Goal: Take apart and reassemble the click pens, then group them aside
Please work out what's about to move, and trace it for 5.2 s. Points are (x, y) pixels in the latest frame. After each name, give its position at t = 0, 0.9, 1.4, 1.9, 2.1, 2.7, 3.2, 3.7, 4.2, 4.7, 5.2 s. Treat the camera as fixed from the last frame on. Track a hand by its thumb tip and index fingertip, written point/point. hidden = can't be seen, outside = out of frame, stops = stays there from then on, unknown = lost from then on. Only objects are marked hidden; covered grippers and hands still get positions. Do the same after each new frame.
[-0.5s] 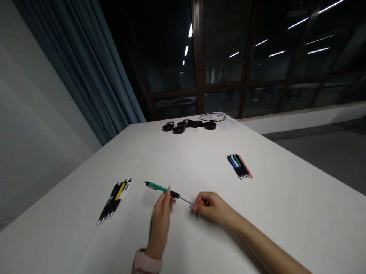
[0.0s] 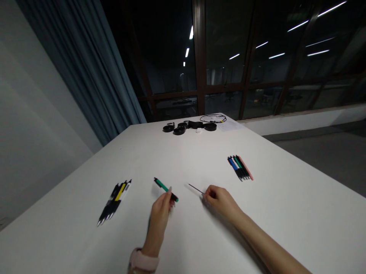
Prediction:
green click pen: (166, 190) (185, 198) (182, 192) (182, 192) (182, 192) (184, 199) (179, 203) (177, 206) (176, 205) (174, 197) (155, 189)
thin ink refill: (195, 188) (193, 191) (193, 190) (192, 189) (193, 190) (195, 193) (195, 193) (195, 193) (195, 191) (194, 189) (183, 196)
left hand: (172, 190)/(172, 201) (188, 198)/(184, 213) (188, 200)/(188, 195) (194, 208)/(199, 195) (192, 206)/(198, 194) (185, 202)/(188, 196) (187, 200)/(184, 203) (186, 200)/(178, 207) (183, 202)/(176, 215) (179, 194)/(176, 207) (160, 187)/(164, 192)
right hand: (205, 196)/(206, 200) (202, 198)/(201, 199) (204, 197)/(202, 200) (203, 202)/(199, 202) (202, 197)/(200, 199) (205, 192)/(202, 191) (205, 190)/(202, 189) (206, 188)/(204, 185) (201, 193)/(198, 181) (197, 201)/(188, 188) (194, 207)/(185, 196)

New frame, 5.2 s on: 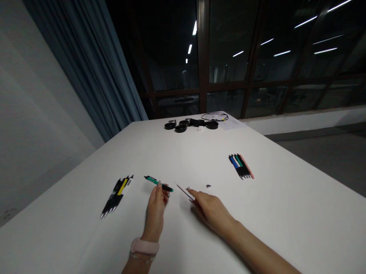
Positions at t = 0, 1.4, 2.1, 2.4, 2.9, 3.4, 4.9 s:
green click pen: (159, 183) hidden (181, 191) (175, 190) (175, 190) (175, 190) (181, 192)
thin ink refill: (185, 192) (199, 191) (201, 192) (197, 188) (197, 187) (196, 187) hidden
metal pen tip cone: (209, 186) hidden hidden hidden hidden (203, 184) (199, 189)
right hand: (196, 203)/(187, 192) (198, 186)/(196, 186) (208, 177)/(199, 184) (205, 185)/(208, 178) (210, 184)/(207, 179) (204, 180)/(204, 184) (199, 185)/(202, 191)

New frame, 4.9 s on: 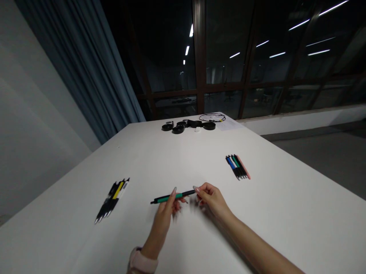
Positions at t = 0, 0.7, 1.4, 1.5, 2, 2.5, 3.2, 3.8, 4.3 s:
left hand: (176, 190)/(183, 198) (177, 190)/(184, 199) (178, 192)/(180, 205) (179, 193)/(181, 204) (181, 193)/(182, 204) (179, 192)/(181, 203) stops
right hand: (195, 187)/(198, 193) (194, 188)/(197, 202) (193, 189)/(197, 211) (193, 188)/(197, 213) (194, 187)/(198, 206) (193, 189)/(197, 203) (194, 189)/(196, 208) (195, 188)/(198, 203) (195, 188)/(197, 199)

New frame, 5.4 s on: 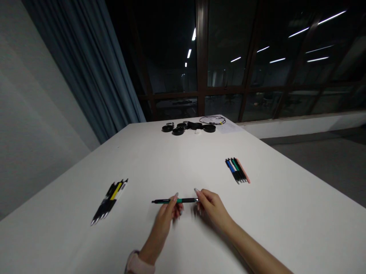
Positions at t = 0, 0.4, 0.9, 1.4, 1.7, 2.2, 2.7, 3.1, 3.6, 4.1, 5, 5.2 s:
green click pen: (174, 201) (174, 201) (174, 201) (175, 203) (175, 204) (169, 206) (168, 210) (181, 199) (253, 161) (247, 169) stops
white click pen: (118, 193) (118, 193) (118, 193) (118, 193) (118, 193) (118, 193) (118, 193) (118, 193) (118, 193) (119, 195) (126, 196) (137, 191)
left hand: (179, 194)/(180, 205) (179, 193)/(180, 205) (180, 194)/(181, 205) (181, 195)/(181, 207) (180, 197)/(181, 209) (175, 198)/(176, 215) (176, 204)/(174, 221) (157, 190)/(156, 204) (117, 198)/(111, 196) (120, 198)/(114, 199) (123, 200)/(117, 205) (136, 197)/(131, 203)
right hand: (195, 190)/(200, 206) (196, 191)/(197, 208) (192, 195)/(195, 207) (194, 194)/(197, 210) (191, 197)/(196, 215) (191, 200)/(197, 220) (184, 211)/(190, 221) (192, 210)/(199, 213) (256, 167)/(257, 173) (252, 174)/(254, 178) stops

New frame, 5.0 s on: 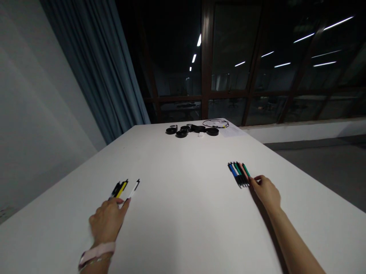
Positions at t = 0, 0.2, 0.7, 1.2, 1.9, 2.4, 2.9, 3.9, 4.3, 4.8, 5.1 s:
white click pen: (132, 194) (142, 190) (190, 200) (193, 202) (189, 198) (181, 193) (178, 196) (174, 197) stops
left hand: (128, 198)/(122, 203) (140, 196)/(136, 202) (185, 206)/(184, 212) (172, 199)/(173, 207) (170, 199)/(171, 207) (182, 197)/(184, 202) (180, 195)/(184, 196) (187, 200)/(189, 200) (188, 198)/(189, 201) (186, 198)/(186, 209) (186, 199)/(186, 209)
right hand: (251, 177)/(254, 182) (253, 177)/(255, 180) (231, 178)/(229, 177) (190, 207)/(196, 213) (192, 207)/(193, 213) (192, 193)/(194, 215) (193, 194)/(195, 215) (195, 191)/(196, 216) (193, 195)/(190, 194) stops

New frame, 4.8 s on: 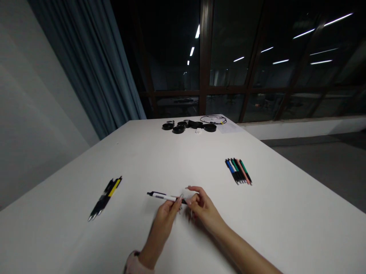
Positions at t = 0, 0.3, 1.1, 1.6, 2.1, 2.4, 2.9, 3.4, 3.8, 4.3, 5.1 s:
white click pen: (169, 198) (169, 198) (169, 197) (164, 196) (150, 192) (169, 194) (174, 198) (177, 200) (181, 194) (183, 191) (182, 191)
metal pen tip cone: hidden hidden hidden (187, 200) (201, 188) (203, 187) (203, 189) (200, 193) hidden hidden (201, 190)
left hand: (182, 198)/(182, 208) (183, 198)/(182, 208) (183, 197)/(180, 210) (178, 196)/(179, 205) (164, 188)/(165, 194) (178, 196)/(171, 209) (182, 198)/(172, 215) (181, 199)/(175, 217) (185, 193)/(179, 205) (188, 190)/(181, 202) (168, 193)/(164, 207)
right hand: (188, 196)/(187, 192) (188, 196)/(185, 193) (186, 199)/(186, 194) (185, 197)/(187, 207) (199, 186)/(201, 194) (206, 187)/(204, 190) (206, 190)/(204, 190) (202, 193)/(200, 194) (197, 198)/(196, 200) (197, 197)/(194, 199) (200, 195)/(198, 190)

